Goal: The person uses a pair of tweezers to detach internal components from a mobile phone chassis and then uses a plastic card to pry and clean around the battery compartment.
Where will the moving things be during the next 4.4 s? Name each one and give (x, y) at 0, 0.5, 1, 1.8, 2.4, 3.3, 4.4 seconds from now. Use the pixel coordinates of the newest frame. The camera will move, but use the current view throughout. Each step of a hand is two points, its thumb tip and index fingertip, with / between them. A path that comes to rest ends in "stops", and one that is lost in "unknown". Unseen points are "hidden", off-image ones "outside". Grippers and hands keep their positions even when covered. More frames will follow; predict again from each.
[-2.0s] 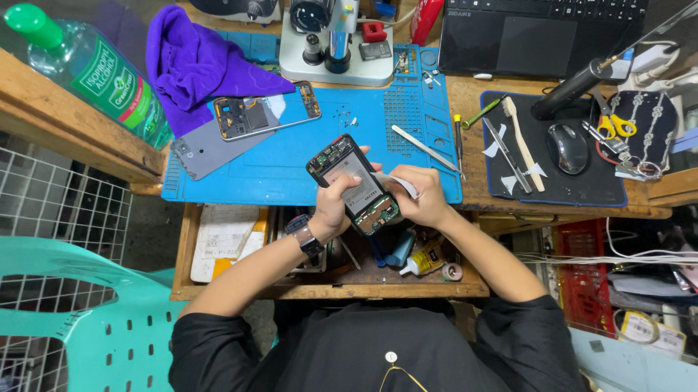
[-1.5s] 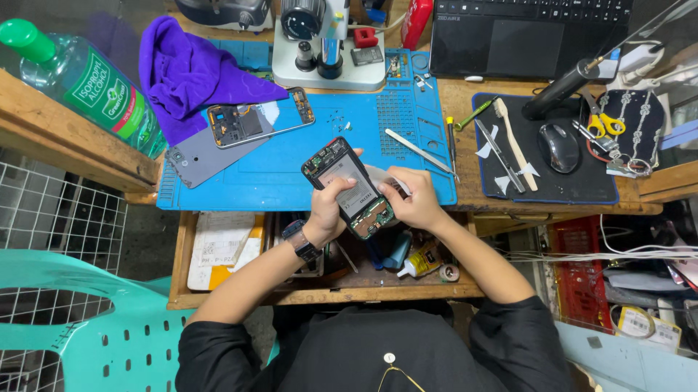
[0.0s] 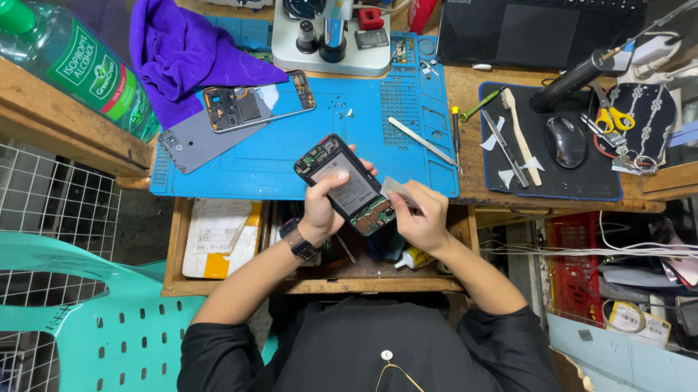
translucent plastic card: (398, 193) (399, 198) (400, 185) (401, 185) (394, 174) (413, 174) (398, 184)
left hand: (344, 175)/(353, 147) (345, 174)/(353, 145) (345, 172)/(351, 142) (346, 171)/(352, 143) (346, 164)/(356, 142) (325, 158)/(348, 134) (321, 161)/(369, 153)
right hand: (390, 191)/(393, 189) (390, 189)/(393, 194) (394, 185)/(401, 189) (391, 187)/(393, 183) (382, 182)/(381, 171) (396, 174)/(398, 171) (386, 181)/(387, 177)

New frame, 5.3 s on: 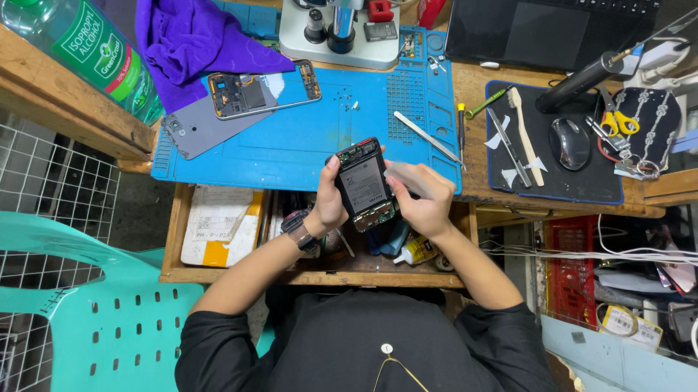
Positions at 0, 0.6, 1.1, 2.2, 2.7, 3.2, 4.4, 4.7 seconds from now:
translucent plastic card: (408, 179) (416, 174) (413, 175) (415, 182) (418, 183) (419, 188) (404, 182) (408, 184)
left hand: (335, 153)/(378, 146) (337, 148)/(381, 148) (343, 151)/(383, 151) (342, 150)/(383, 152) (316, 135)/(374, 143) (311, 139)/(371, 143) (317, 153)/(365, 142) (318, 151)/(363, 141)
right hand: (388, 177)/(389, 163) (390, 175)/(392, 167) (390, 176)/(390, 167) (389, 179)/(387, 174) (390, 189)/(389, 180) (391, 195)/(391, 186) (387, 187)/(385, 173) (386, 188)/(383, 173)

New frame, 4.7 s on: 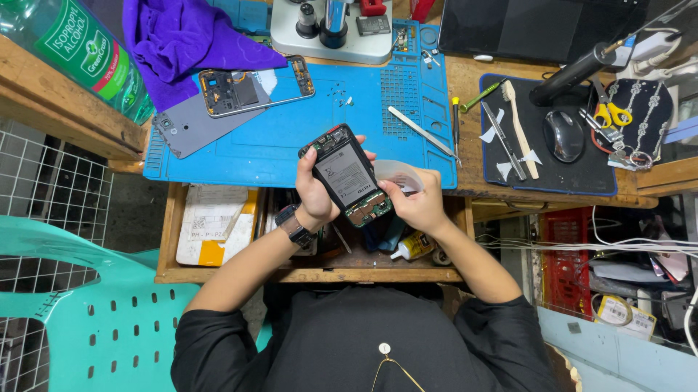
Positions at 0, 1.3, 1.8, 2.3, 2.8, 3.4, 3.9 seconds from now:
opened phone with exposed battery: (346, 175) (350, 170) (333, 162) (332, 163) (337, 168) stops
translucent plastic card: (398, 176) (404, 158) (355, 138) stops
red fluid can: (422, 9) (422, 9) (422, 9) outside (405, 122) (390, 125) (392, 125)
left hand: (310, 146)/(356, 135) (312, 136)/(358, 130) (313, 127)/(338, 127) (301, 129)/(333, 121) (302, 124)/(346, 146) stops
right hand: (381, 182)/(377, 167) (380, 175)/(378, 158) outside outside (405, 144)/(395, 129) (388, 155)/(376, 142) (387, 152)/(375, 138)

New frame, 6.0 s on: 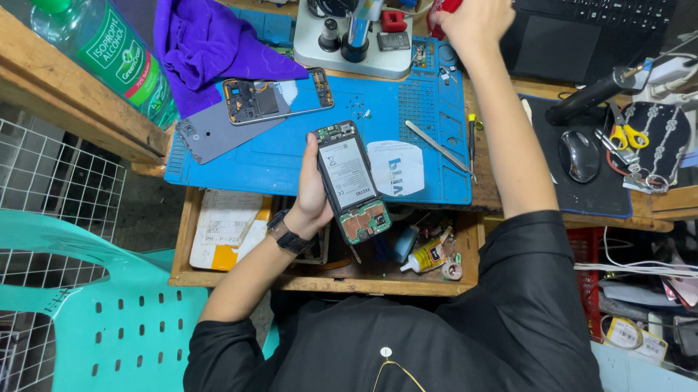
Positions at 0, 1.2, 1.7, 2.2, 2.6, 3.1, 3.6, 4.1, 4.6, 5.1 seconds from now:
opened phone with exposed battery: (350, 182) (362, 197) (361, 196) (363, 196) (362, 196) (364, 196) stops
translucent plastic card: (396, 169) (413, 199) (411, 194) (413, 192) (407, 193) (410, 195) (407, 186) (405, 196) (412, 192) (416, 202)
left hand: (309, 134)/(357, 138) (332, 163)/(377, 174) (331, 162)/(367, 168) (332, 160)/(374, 168) (332, 160)/(368, 161) (334, 158)/(373, 163) (336, 161)/(371, 163) (337, 159)/(372, 164) (340, 162)/(374, 167) (335, 159)/(383, 172)

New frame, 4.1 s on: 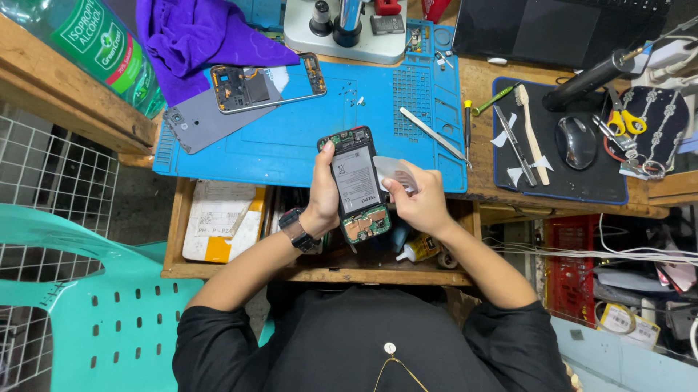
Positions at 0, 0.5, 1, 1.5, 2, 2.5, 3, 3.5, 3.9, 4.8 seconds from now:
translucent plastic card: (396, 175) (404, 173) (409, 185) (413, 197) (438, 185) (422, 179) (431, 186) (414, 196) (406, 192) (407, 192)
left hand: (327, 144)/(363, 148) (331, 146)/(366, 152) (325, 144)/(374, 157) (315, 149)/(370, 153) (305, 145)/(359, 142) (309, 144)/(361, 143) (313, 144)/(361, 141) (325, 151)/(366, 144) stops
right hand: (385, 179)/(383, 173) (386, 176)/(381, 169) (390, 192)/(382, 175) (395, 200)/(392, 195) (419, 188)/(411, 176) (422, 177)/(410, 164) (424, 183)/(413, 171) (402, 187)/(403, 180) stops

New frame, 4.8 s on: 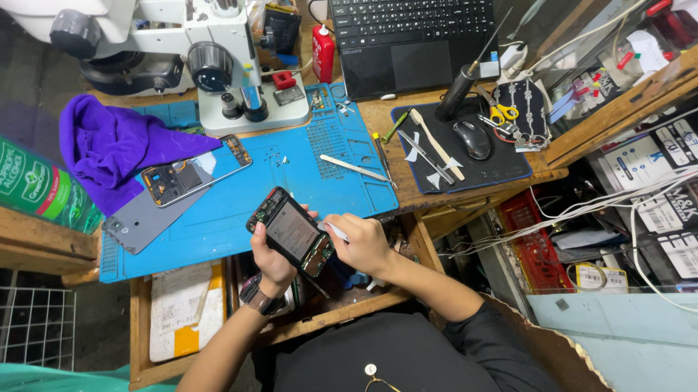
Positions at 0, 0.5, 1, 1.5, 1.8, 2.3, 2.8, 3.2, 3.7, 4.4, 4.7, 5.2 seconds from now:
left hand: (257, 222)/(291, 200) (258, 222)/(291, 201) (258, 221)/(294, 206) (259, 219)/(297, 205) (259, 219)/(298, 206) stops
right hand: (326, 227)/(325, 221) (325, 227)/(324, 224) (321, 229)/(321, 227) (322, 231)/(323, 229) (321, 231)/(321, 229) (320, 233)/(324, 234) (317, 234)/(323, 237) (317, 234)/(324, 238) (325, 240)/(324, 235) (328, 236)/(319, 233) (330, 236)/(322, 236) (324, 237)/(325, 241)

